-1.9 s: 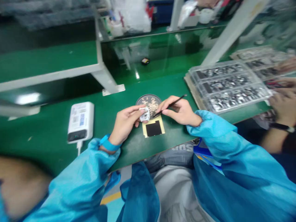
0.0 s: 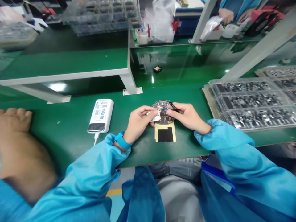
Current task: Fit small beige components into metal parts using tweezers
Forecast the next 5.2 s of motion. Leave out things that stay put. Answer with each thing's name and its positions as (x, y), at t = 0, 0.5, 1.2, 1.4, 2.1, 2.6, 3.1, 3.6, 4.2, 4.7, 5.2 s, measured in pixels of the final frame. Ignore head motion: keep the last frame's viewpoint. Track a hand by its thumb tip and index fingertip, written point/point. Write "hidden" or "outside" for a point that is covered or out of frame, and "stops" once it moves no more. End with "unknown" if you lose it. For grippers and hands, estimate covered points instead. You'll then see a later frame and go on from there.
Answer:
black tweezers: (174, 107) (171, 112) (172, 111) (173, 111) (172, 111) (172, 109) (172, 106) (172, 112) (172, 112) (170, 112) (174, 106)
white and silver metal frame part: (156, 116) (160, 115) (162, 116) (163, 116) (167, 115) (175, 112) (180, 111) (178, 112) (179, 114) (179, 115) (173, 112)
small gray metal insert: (164, 112) (159, 118) (159, 118) (161, 116) (160, 116) hidden hidden hidden hidden hidden hidden
left hand: (161, 111)/(157, 111) (154, 109)/(159, 108) (157, 112)/(161, 108) (160, 115)/(162, 108) (164, 120)/(163, 108) (164, 118)/(165, 109) (165, 115)/(164, 110) (162, 115)/(165, 110) (162, 116)/(165, 110) (162, 117)/(165, 112) (157, 113)/(160, 107)
right hand: (167, 114)/(164, 110) (160, 120)/(165, 122) (162, 118)/(169, 123) (162, 116)/(170, 122) (162, 118)/(165, 110) (160, 116)/(163, 115) (160, 112)/(163, 111) (166, 115)/(165, 113) (166, 114)/(165, 114) (165, 114)/(164, 116) (169, 109)/(167, 108)

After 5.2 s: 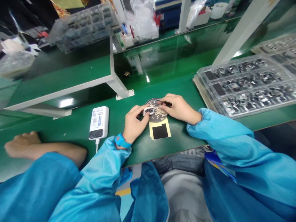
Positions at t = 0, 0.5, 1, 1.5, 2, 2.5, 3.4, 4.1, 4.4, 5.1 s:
black tweezers: (164, 103) (164, 101) (164, 101) (163, 99) (163, 98) (162, 97) stops
white and silver metal frame part: (149, 111) (147, 82) (148, 77) stops
left hand: (148, 112)/(151, 106) (146, 81)/(144, 78) (149, 93)/(150, 90) (149, 92)/(151, 91) (148, 92)/(150, 91) (149, 91)/(149, 91) stops
right hand: (160, 106)/(158, 105) (161, 105)/(160, 105) (161, 104)/(160, 103) (162, 102)/(160, 101) (161, 100)/(160, 99) stops

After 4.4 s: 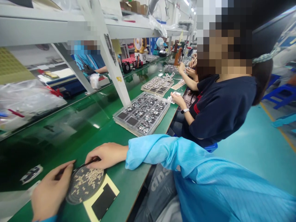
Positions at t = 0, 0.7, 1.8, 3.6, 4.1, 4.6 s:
black tweezers: (87, 163) (87, 164) (89, 163) hidden (88, 154) hidden
left hand: (72, 164)/(74, 164) (71, 163)/(73, 164) (71, 164)/(73, 164) (106, 154)/(106, 147) (164, 115)/(159, 110) (172, 105)/(169, 107)
right hand: (86, 168)/(87, 165) (86, 168)/(87, 165) (87, 168)/(87, 166) (95, 150)/(97, 147) (166, 112)/(173, 112) unknown

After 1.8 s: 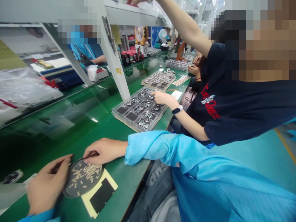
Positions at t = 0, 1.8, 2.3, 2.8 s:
black tweezers: (86, 157) hidden (85, 148) hidden
left hand: (68, 157)/(70, 157) (104, 150)/(104, 142) (165, 111)/(160, 106) (174, 101)/(171, 103)
right hand: (84, 162)/(85, 160) (92, 144)/(95, 142) (167, 108)/(174, 108) unknown

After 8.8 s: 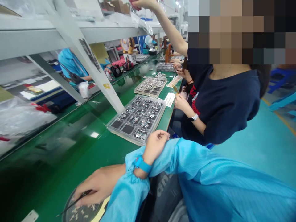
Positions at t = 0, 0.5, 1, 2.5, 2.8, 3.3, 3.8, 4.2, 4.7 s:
black tweezers: hidden hidden (65, 206) (77, 209) (80, 207) (78, 205) (76, 204) stops
left hand: (168, 134)/(170, 136) (168, 135)/(170, 137) (177, 142)/(176, 143) (172, 176)/(176, 157) stops

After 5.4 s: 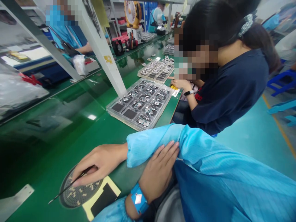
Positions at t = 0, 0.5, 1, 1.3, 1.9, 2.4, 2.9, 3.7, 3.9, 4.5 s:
black tweezers: (73, 184) (72, 184) (74, 182) (82, 174) (83, 180) (82, 179) (82, 178) (82, 178) (79, 175) (78, 176)
left hand: (171, 165)/(180, 149) (172, 165)/(181, 149) (173, 166)/(180, 149) (174, 166)/(180, 149) (174, 167)/(180, 150) (173, 167)/(180, 149) (174, 166)/(180, 149) (173, 167)/(183, 152) (174, 168)/(181, 157) (174, 168)/(181, 157)
right hand: (74, 184)/(72, 185) (74, 185)/(72, 185) (76, 184)/(74, 184) (77, 180)/(75, 181) (83, 182)/(83, 180) (83, 180)/(82, 180) (83, 180)/(83, 178) (82, 180)/(84, 179) (81, 175)/(79, 174) (80, 175)/(79, 174)

